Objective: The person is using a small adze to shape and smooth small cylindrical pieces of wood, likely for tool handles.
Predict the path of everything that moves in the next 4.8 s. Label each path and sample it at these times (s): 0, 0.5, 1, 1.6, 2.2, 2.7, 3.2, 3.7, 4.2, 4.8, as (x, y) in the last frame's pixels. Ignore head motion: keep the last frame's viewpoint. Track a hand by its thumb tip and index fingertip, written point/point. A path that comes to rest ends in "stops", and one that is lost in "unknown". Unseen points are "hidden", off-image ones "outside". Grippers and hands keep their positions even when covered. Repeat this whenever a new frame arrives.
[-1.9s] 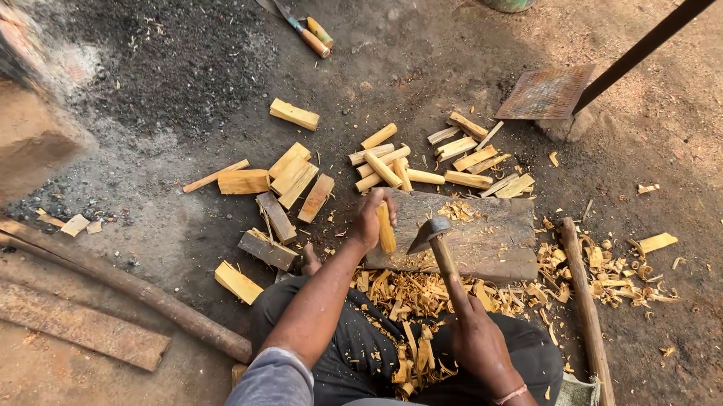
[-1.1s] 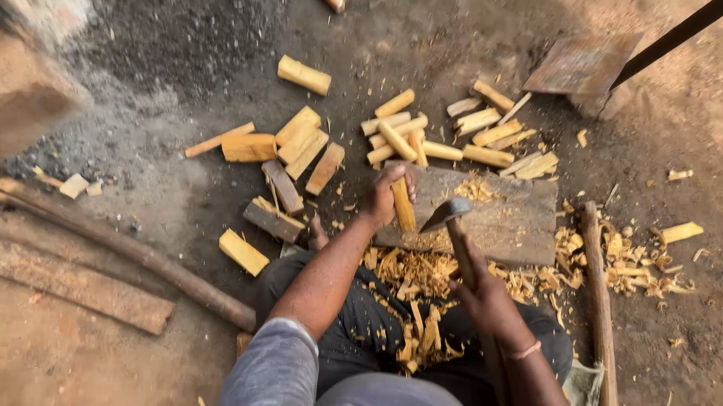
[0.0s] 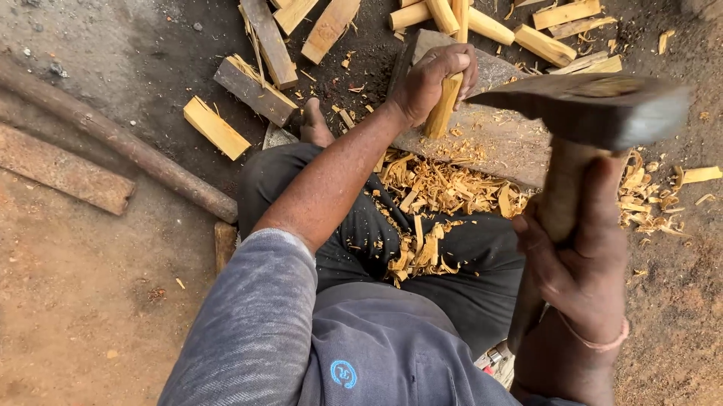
small adze with wooden handle: (568, 175) (540, 163) (506, 159) (464, 165) (477, 169) (458, 178) (469, 174) (488, 160) (506, 153) (491, 103)
yellow cylindrical wood piece: (445, 103) (441, 111) (444, 106) (445, 99) (448, 103) (443, 118) (438, 111) (452, 100) (463, 108) (401, 44)
left hand: (465, 60)/(461, 82) (459, 68)/(459, 90) (458, 68)/(457, 86) (458, 67)/(456, 86) (461, 66)/(465, 77) (459, 82)/(455, 92) (460, 66)/(459, 80) (466, 33)/(473, 46) (483, 56)/(474, 87) outside/(400, 18)
right hand: (524, 222)/(604, 157) (503, 222)/(548, 156) (485, 215)/(522, 156) (459, 215)/(480, 158) (461, 218)/(487, 156) (454, 223)/(470, 164) (451, 209)/(482, 154) (467, 193)/(507, 142) (479, 188)/(516, 137) (456, 186)/(501, 119)

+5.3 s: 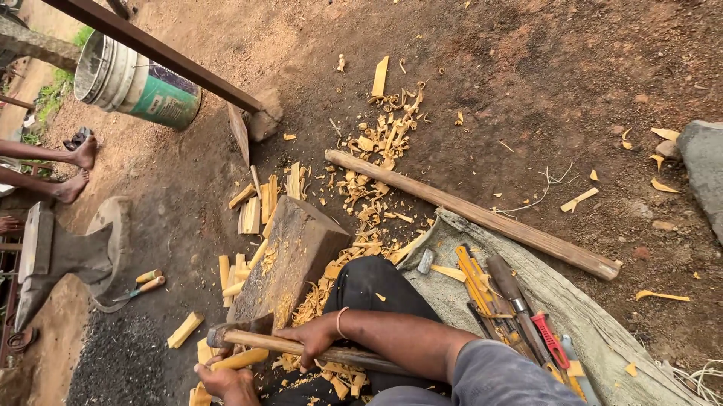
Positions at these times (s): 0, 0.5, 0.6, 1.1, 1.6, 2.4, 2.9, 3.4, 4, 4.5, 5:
small adze with wooden handle: (254, 339) (250, 349) (247, 351) outside outside outside outside outside outside outside outside
yellow cylindrical wood piece: (239, 360) (234, 367) (230, 367) (222, 383) (227, 386) (223, 396) (230, 391) (218, 392) (221, 391) stops
left hand: (194, 368)/(215, 359) (187, 367)/(205, 354) (183, 364)/(206, 359) (183, 384)/(201, 379) (200, 378)/(216, 377) (205, 384)/(219, 383) (211, 379)/(221, 379) (199, 381)/(208, 372) (201, 381)/(217, 376) stops
right hand: (304, 372)/(274, 332) (293, 379)/(260, 347) (289, 381)/(259, 346) outside/(204, 382) outside outside outside outside/(211, 398) outside/(167, 402) outside/(184, 393) outside

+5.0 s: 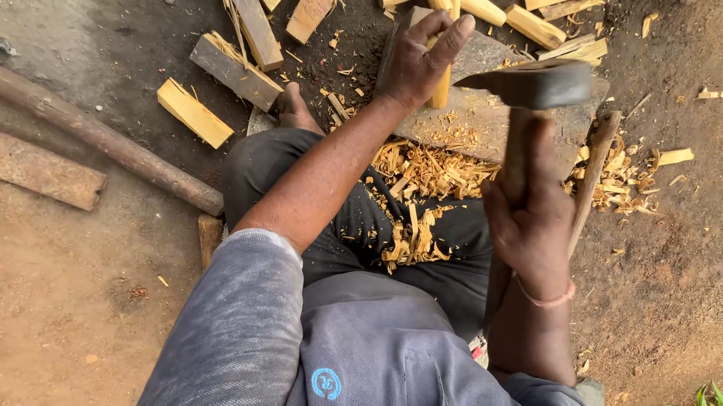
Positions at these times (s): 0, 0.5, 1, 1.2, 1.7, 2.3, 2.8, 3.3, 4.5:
small adze with wooden handle: (520, 143) (500, 145) (494, 140) (507, 135) (576, 139) (521, 124) (539, 101) (546, 112) (581, 135)
left hand: (464, 31)/(448, 52) (456, 20)/(463, 23) outside/(446, 35) (450, 5)/(459, 47) (466, 30)/(461, 59) (470, 42)/(463, 61) (477, 23)/(485, 31) (483, 14)/(475, 47) (483, 35)/(470, 58)
right hand: (493, 184)/(547, 124) (473, 183)/(504, 126) (462, 184)/(497, 122) (478, 185)/(520, 120) (523, 192)/(610, 125) (487, 178)/(545, 110) (492, 161)/(545, 87) (495, 169)/(557, 97) (524, 191)/(602, 115)

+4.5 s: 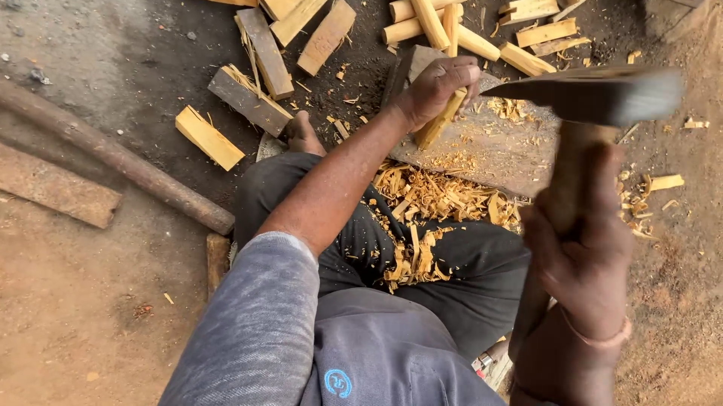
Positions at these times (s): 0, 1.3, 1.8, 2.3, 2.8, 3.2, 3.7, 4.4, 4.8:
small adze with wooden handle: (572, 164) (490, 190) (494, 175) (557, 178) (576, 188) (534, 172) (530, 175) (470, 163) (470, 158)
yellow cylindrical wood piece: (442, 117) hidden (460, 121) (437, 114) (443, 117) (441, 118) (434, 117) stops
left hand: (478, 75)/(467, 95) (514, 140)/(485, 126) (496, 94)/(506, 100) (473, 73)/(464, 92) (481, 79)/(469, 96) (475, 79)/(468, 96) (471, 75)/(456, 96) (464, 79)/(452, 95) (463, 78)/(451, 93)
right hand: (523, 216)/(590, 146) (494, 186)/(568, 127) (485, 212)/(554, 169) (518, 216)/(592, 154) (527, 215)/(606, 145) (505, 218)/(541, 151) (498, 210)/(547, 140) (465, 199)/(483, 136) (475, 196)/(494, 135)

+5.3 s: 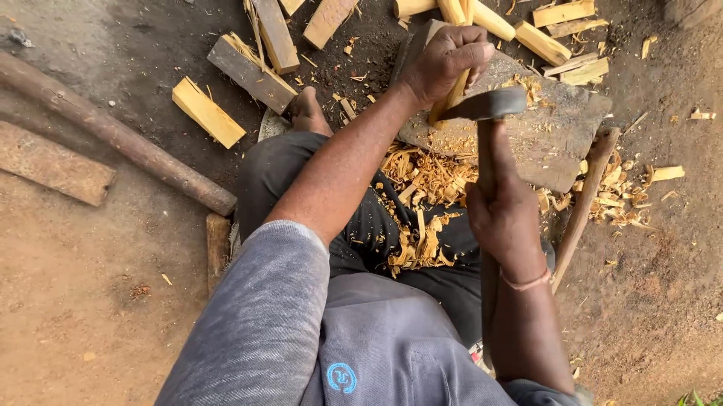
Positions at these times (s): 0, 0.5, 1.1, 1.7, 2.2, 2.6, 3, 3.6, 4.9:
small adze with wooden handle: (488, 151) (486, 153) (501, 163) (559, 167) (548, 162) (552, 156) (494, 165) (572, 153) (609, 169)
yellow cylindrical wood piece: (451, 96) (452, 97) (450, 97) (451, 96) (452, 99) (447, 96) (461, 84) (461, 98) (457, 99)
left hand: (491, 54)/(473, 69) (495, 56)/(476, 73) (493, 46)/(479, 66) (490, 45)/(476, 60) (494, 52)/(476, 61) (484, 39)/(473, 52) (492, 16)/(486, 57) (501, 61)/(482, 72) (499, 59)/(481, 73)
right hand: (478, 183)/(504, 124) (479, 189)/(506, 128) (482, 204)/(505, 144) (521, 198)/(596, 136) (520, 190)/(589, 134) (514, 195)/(564, 129) (473, 198)/(512, 144) (541, 188)/(632, 127) (552, 198)/(657, 126)

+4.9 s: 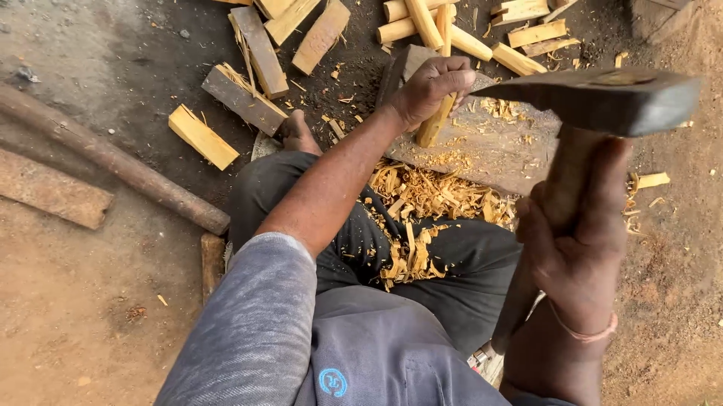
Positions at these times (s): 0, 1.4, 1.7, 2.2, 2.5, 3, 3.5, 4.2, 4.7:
small adze with wooden handle: (571, 171) (536, 174) (498, 159) (508, 160) (462, 161) (464, 165) (463, 167) (525, 156) (483, 164)
yellow cylindrical wood piece: (436, 117) (431, 114) (439, 113) (438, 108) (426, 109) (432, 107) (428, 107) (433, 109) (430, 103)
left hand: (471, 79)/(456, 93) (463, 71)/(450, 86) (462, 67)/(453, 85) (458, 59)/(459, 67) (456, 66)/(452, 85) (454, 57)/(450, 75) (453, 61)/(452, 77) (460, 50)/(444, 69) (439, 32)/(443, 75)
right hand: (524, 201)/(606, 131) (499, 206)/(565, 142) (475, 202)/(509, 137) (489, 199)/(523, 140) (465, 195)/(488, 141) (454, 200)/(470, 146) (465, 195)/(490, 137) (494, 192)/(544, 138) (470, 201)/(499, 139)

